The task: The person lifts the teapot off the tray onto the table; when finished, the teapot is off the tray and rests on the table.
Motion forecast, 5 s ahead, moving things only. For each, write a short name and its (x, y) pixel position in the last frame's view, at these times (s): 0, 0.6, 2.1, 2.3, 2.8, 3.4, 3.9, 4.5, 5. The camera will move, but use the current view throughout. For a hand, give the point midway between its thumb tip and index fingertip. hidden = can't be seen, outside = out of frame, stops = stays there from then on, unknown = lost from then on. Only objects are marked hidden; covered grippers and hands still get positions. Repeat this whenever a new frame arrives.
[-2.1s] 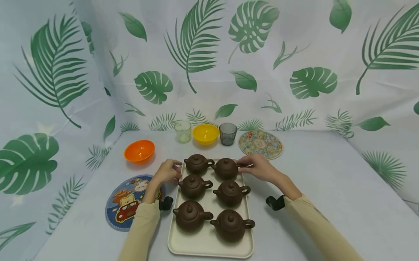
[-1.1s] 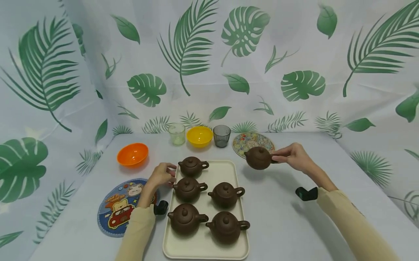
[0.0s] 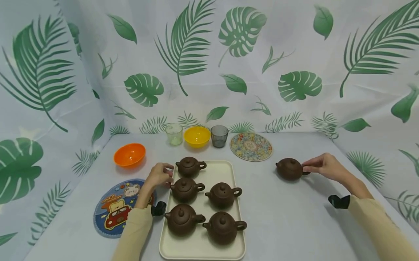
brown clay teapot: (189, 167) (189, 167) (235, 157) (246, 163) (248, 168) stops
brown clay teapot: (221, 196) (221, 196) (221, 196) (221, 196) (221, 196) (221, 196) (221, 196) (222, 196) (242, 181)
right hand: (309, 165) (229, 149) (254, 155) (265, 160) (266, 165) (253, 155) (238, 187) (240, 192) (263, 179)

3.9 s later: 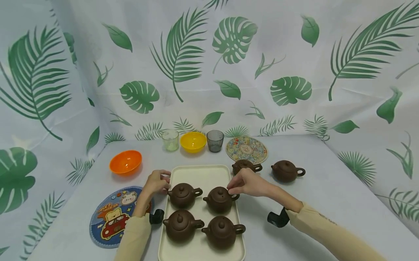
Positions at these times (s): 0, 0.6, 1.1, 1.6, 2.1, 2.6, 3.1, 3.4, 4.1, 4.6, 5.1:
brown clay teapot: (219, 199) (219, 200) (239, 184) (283, 188) (287, 193) stops
brown clay teapot: (182, 196) (182, 196) (182, 196) (182, 196) (182, 196) (182, 196) (182, 196) (182, 196) (182, 196) (190, 192) (230, 188)
right hand: (235, 190) (237, 195) (259, 181) (302, 185) (306, 189) (299, 179) (235, 178) (213, 183) (202, 192) (209, 186) (248, 183)

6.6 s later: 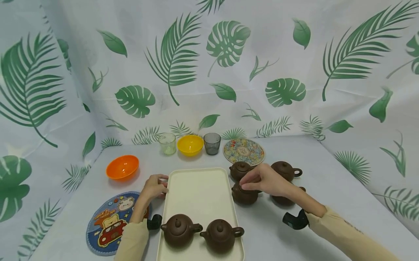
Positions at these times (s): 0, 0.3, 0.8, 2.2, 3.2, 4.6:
brown clay teapot: (219, 236) (219, 236) (219, 236) (299, 223) stops
brown clay teapot: (179, 231) (179, 231) (179, 231) (179, 231) (179, 231) (232, 218)
right hand: (248, 186) (237, 213) (238, 229) (318, 218) (230, 213) (252, 213)

